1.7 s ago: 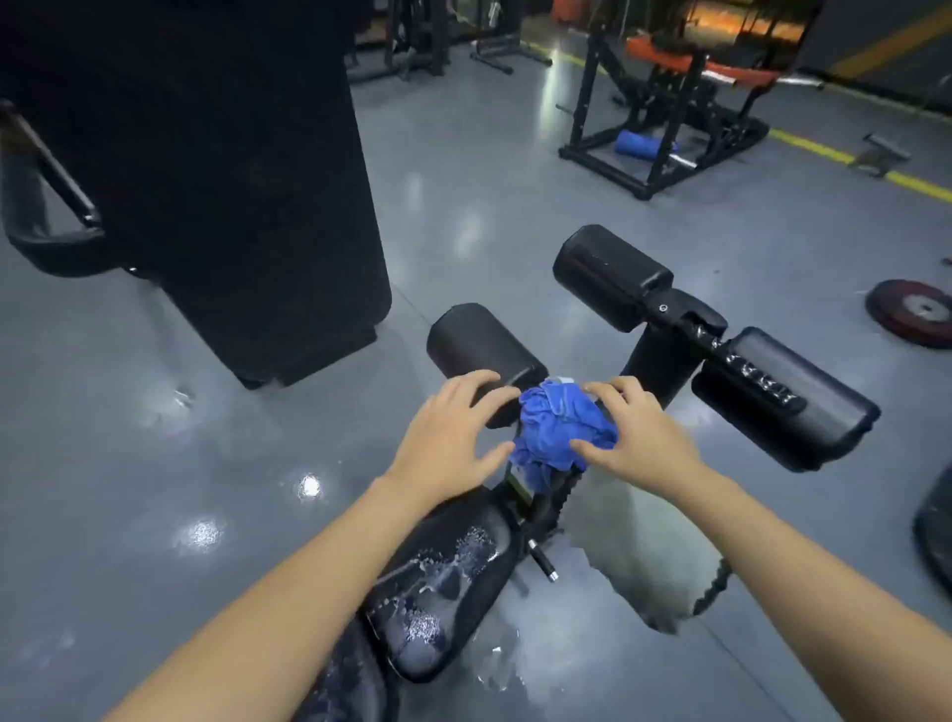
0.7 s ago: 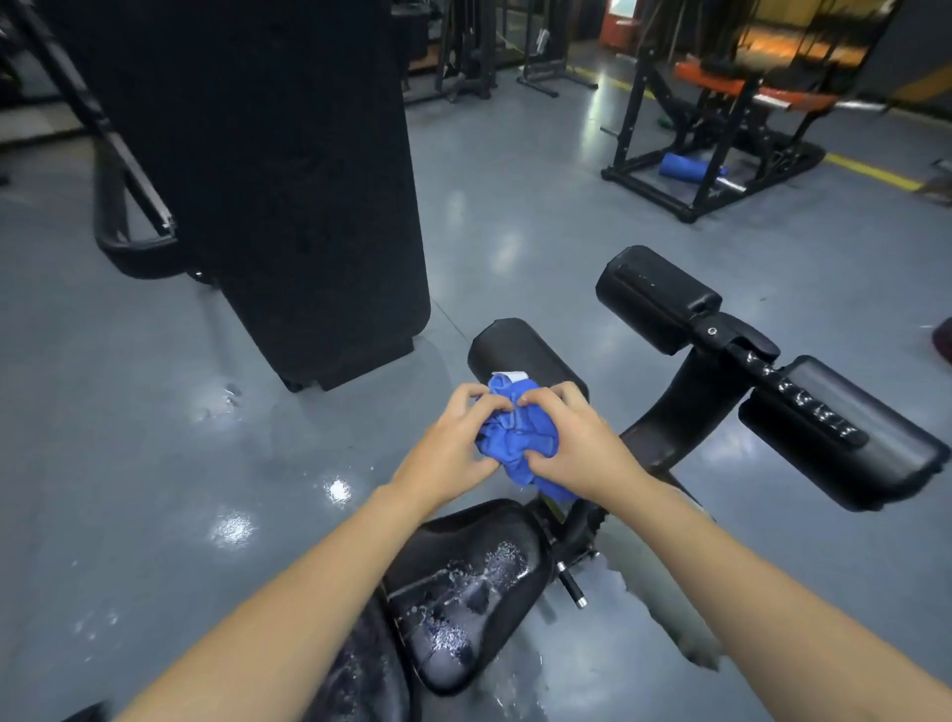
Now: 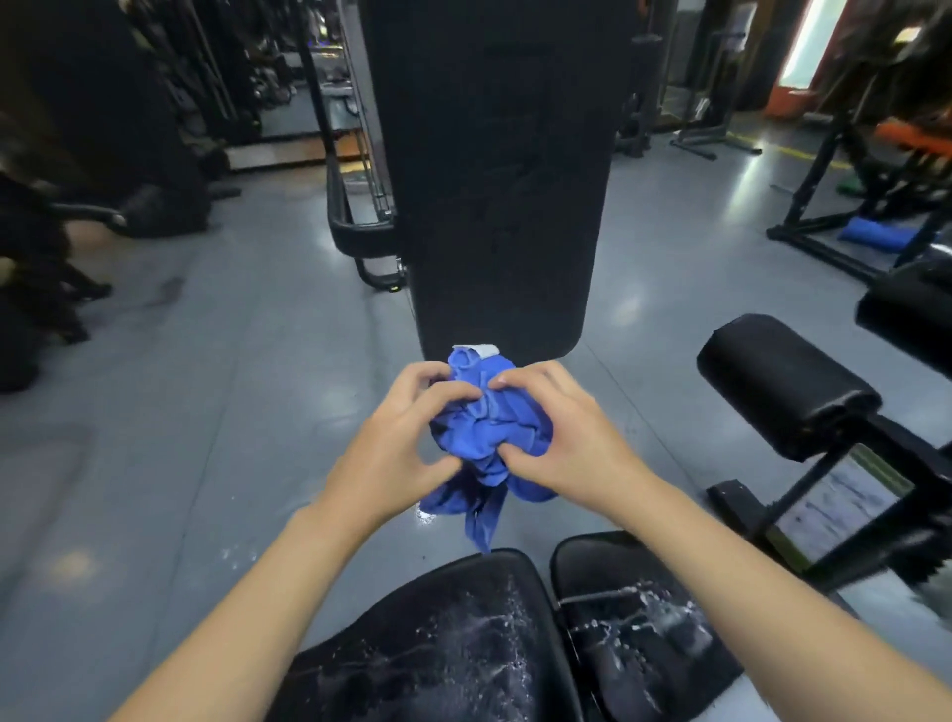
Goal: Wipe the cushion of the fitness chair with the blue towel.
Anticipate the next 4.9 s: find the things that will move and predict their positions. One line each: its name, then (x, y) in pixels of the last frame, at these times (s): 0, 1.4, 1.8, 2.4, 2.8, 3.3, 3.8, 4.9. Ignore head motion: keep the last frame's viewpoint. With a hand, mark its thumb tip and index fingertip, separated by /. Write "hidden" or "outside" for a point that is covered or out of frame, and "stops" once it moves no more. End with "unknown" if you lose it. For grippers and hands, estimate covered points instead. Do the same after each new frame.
blue towel: (483, 432) outside (634, 721) (618, 714) (622, 707) (644, 689) (603, 688) (608, 712)
left hand: (452, 454)/(474, 398) outside/(646, 707) outside/(631, 690) outside outside/(570, 718) outside/(568, 715) stops
right hand: (507, 448)/(491, 388) outside/(659, 702) outside/(644, 683) outside/(602, 680) (615, 718)/(616, 664) (639, 696)/(642, 651) (582, 686)/(576, 633) outside/(597, 675)

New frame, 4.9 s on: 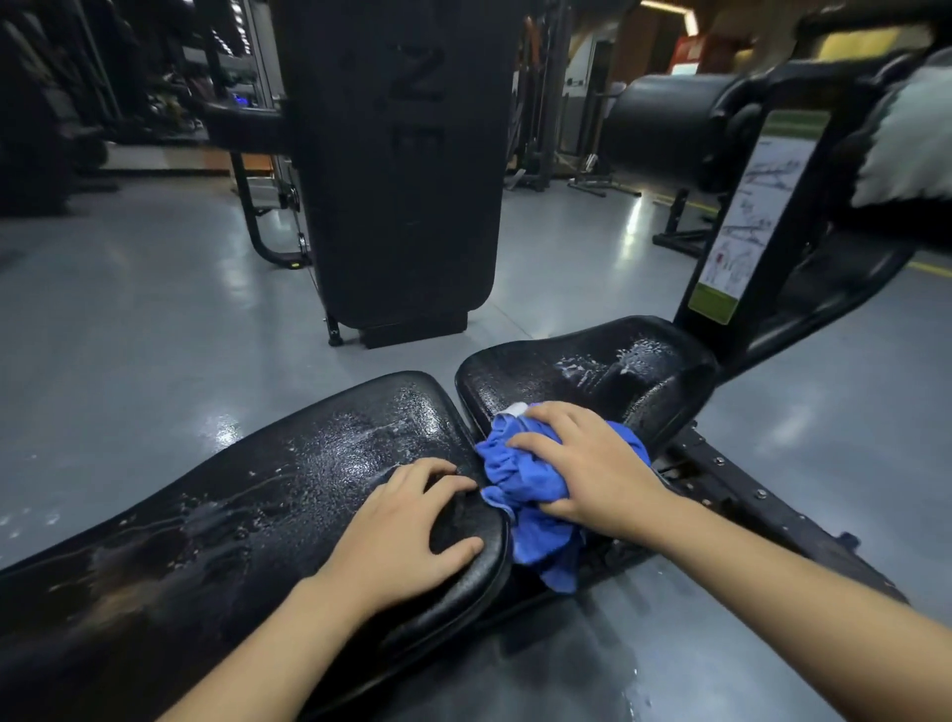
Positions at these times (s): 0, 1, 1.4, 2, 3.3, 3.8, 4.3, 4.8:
blue towel: (535, 479) (550, 447) (586, 431) (620, 383) (584, 344) (627, 363) (580, 423) (628, 371)
left hand: (480, 542)/(477, 480) (482, 541)/(478, 479) (484, 537)/(478, 483) (485, 519)/(481, 470) (481, 506)/(476, 461) stops
right hand: (541, 502)/(519, 442) (523, 464)/(538, 412) (590, 426)/(583, 383) (618, 384)/(622, 348) (580, 332)/(581, 309) (631, 370)/(642, 337) (580, 421)/(568, 373) (636, 376)/(643, 343)

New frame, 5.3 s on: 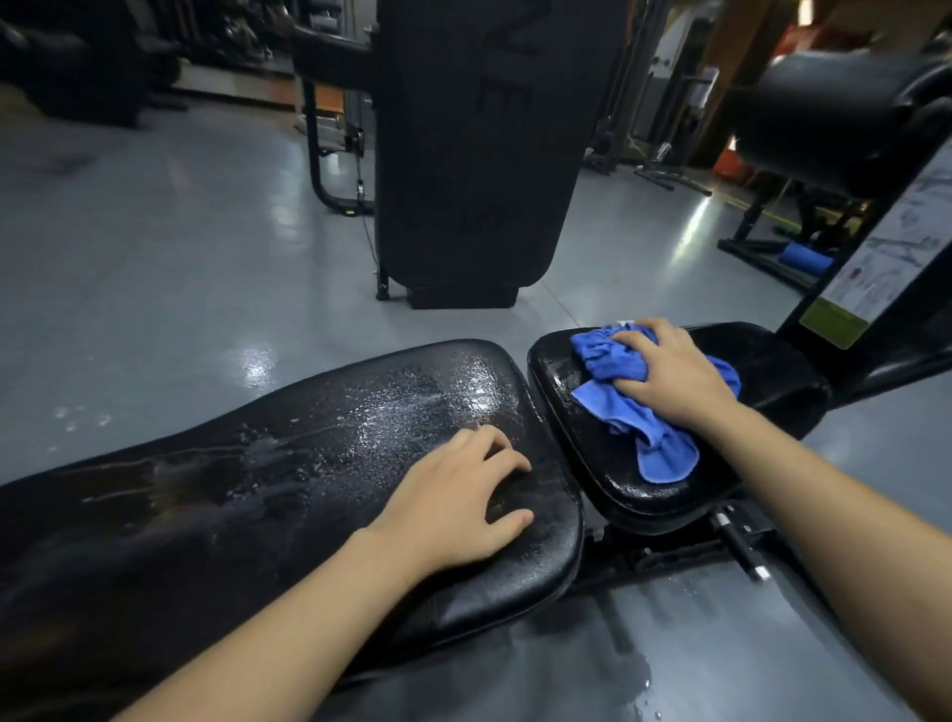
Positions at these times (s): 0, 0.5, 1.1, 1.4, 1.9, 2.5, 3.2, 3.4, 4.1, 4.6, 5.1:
blue towel: (632, 390) (526, 369) (480, 476) (470, 549) (461, 378) (464, 536) (462, 373) (430, 373) (438, 361) (480, 437) (489, 556)
left hand: (535, 509)/(531, 459) (406, 505)/(409, 462) (392, 500)/(396, 458) (377, 512)/(386, 469) (361, 501)/(371, 458) (354, 518)/(363, 467) (353, 513)/(362, 462) (347, 511)/(356, 462) (333, 522)/(340, 468) (338, 532)/(343, 483) (289, 589)/(299, 529)
right hand: (617, 384)/(617, 341) (497, 357)/(490, 332) (479, 519)/(444, 466) (469, 619)/(429, 548) (449, 385)/(431, 339) (463, 584)/(430, 501) (448, 371)/(448, 331) (400, 370)/(404, 333) (434, 361)/(433, 323) (491, 456)/(470, 404) (560, 689)/(476, 511)

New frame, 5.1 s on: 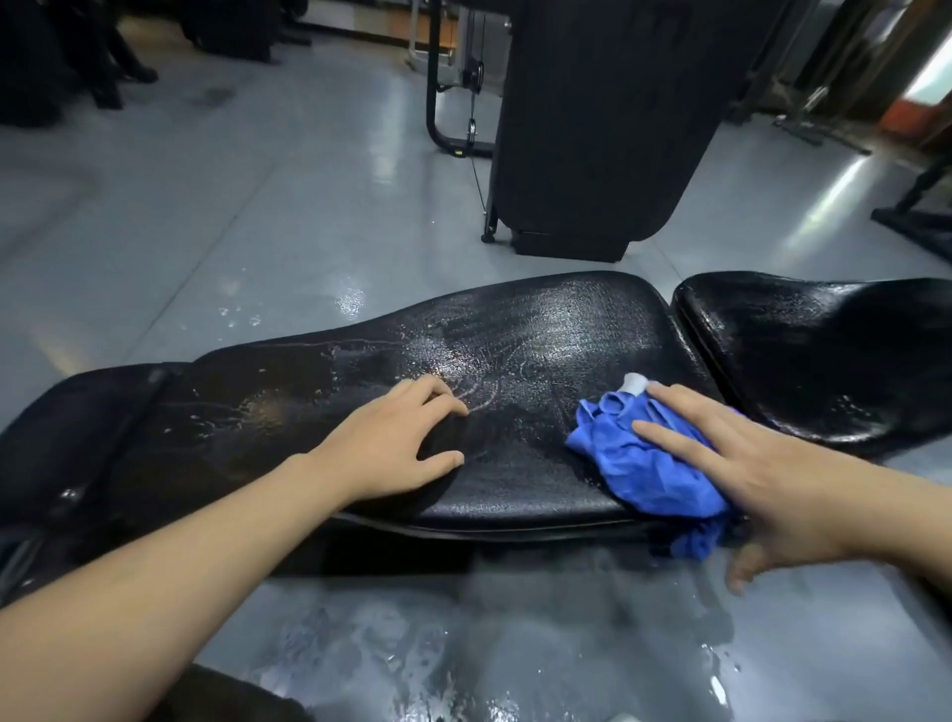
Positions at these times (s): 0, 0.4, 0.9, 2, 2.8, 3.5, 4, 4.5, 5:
blue towel: (650, 459) (598, 467) (455, 421) (422, 476) (421, 325) (443, 476) (304, 459) (308, 351) (204, 372)
left hand: (466, 454)/(467, 411) (450, 451)/(452, 410) (408, 463)/(413, 417) (345, 482)/(354, 433) (325, 473)/(339, 419) (319, 482)/(318, 444) (259, 488)/(257, 437) (230, 483)/(231, 431) (198, 494)/(196, 442)
right hand: (712, 583)/(644, 416) (626, 534)/(599, 426) (448, 468)/(471, 381) (428, 534)/(423, 452) (396, 322)/(414, 296) (460, 575)/(432, 457) (309, 534)/(307, 434) (289, 358)/(316, 314) (177, 399)/(203, 344)

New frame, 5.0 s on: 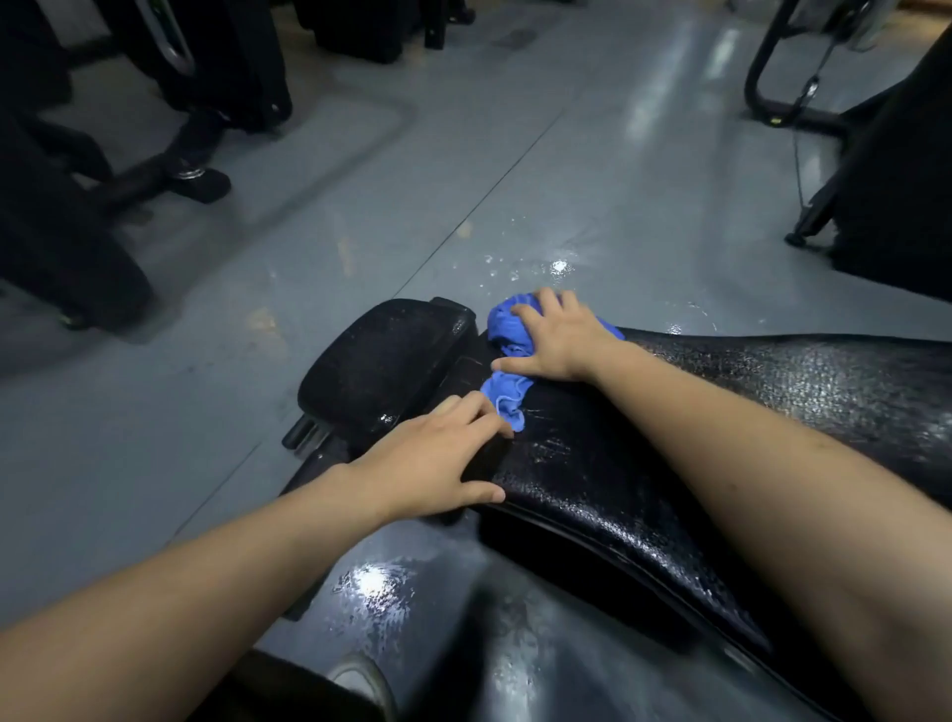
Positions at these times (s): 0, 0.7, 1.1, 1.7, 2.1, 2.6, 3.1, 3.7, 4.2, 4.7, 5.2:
blue towel: (518, 342) (586, 492) (458, 447) (481, 351) (538, 357) (467, 434) (446, 391) (455, 459) (722, 483) (599, 408) (553, 446)
left hand: (509, 489)/(515, 427) (461, 487)/(445, 444) (424, 467)/(415, 434) (416, 426)/(413, 387) (422, 433)/(420, 386) (400, 436)/(418, 382) (400, 431)/(403, 380) (404, 419)/(420, 388) (536, 446)/(534, 410) (505, 442)/(500, 372) (586, 489)/(553, 371)
right hand: (495, 366)/(518, 309) (592, 574)/(577, 464) (460, 520)/(459, 426) (475, 358)/(489, 306) (536, 384)/(553, 332) (462, 498)/(463, 414) (436, 383)/(442, 346) (460, 506)/(449, 438) (732, 524)/(716, 442) (580, 423)/(601, 374) (583, 445)/(572, 383)

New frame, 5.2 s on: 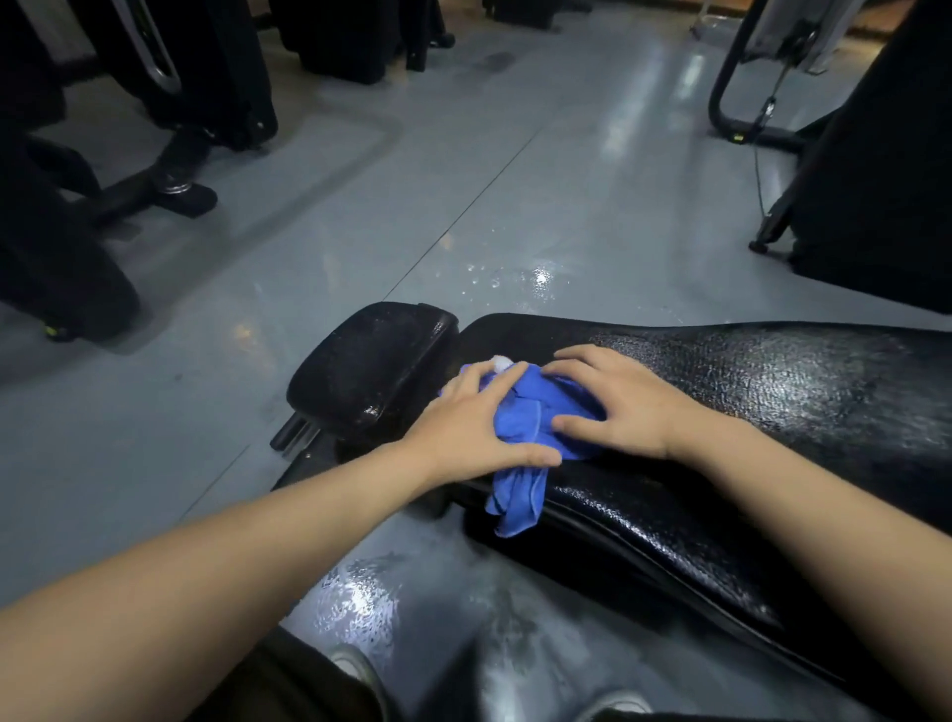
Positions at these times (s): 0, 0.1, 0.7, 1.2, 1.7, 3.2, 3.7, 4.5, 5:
blue towel: (528, 424) (528, 426) (448, 421) (368, 405) (382, 387) (446, 421) (382, 403) (432, 321) (347, 351)
left hand: (557, 459)/(526, 357) (577, 465)/(552, 363) (455, 428)/(453, 392) (386, 412)/(370, 378) (407, 386)/(413, 347) (478, 381)/(473, 355) (389, 416)/(380, 385) (446, 307)/(441, 300) (331, 341)/(315, 333)
right hand: (553, 420)/(544, 369) (569, 421)/(556, 375) (527, 416)/(527, 386) (460, 431)/(461, 386) (453, 429)/(459, 369) (533, 375)/(525, 352) (501, 415)/(495, 373) (498, 410)/(492, 368) (499, 410)/(490, 366)

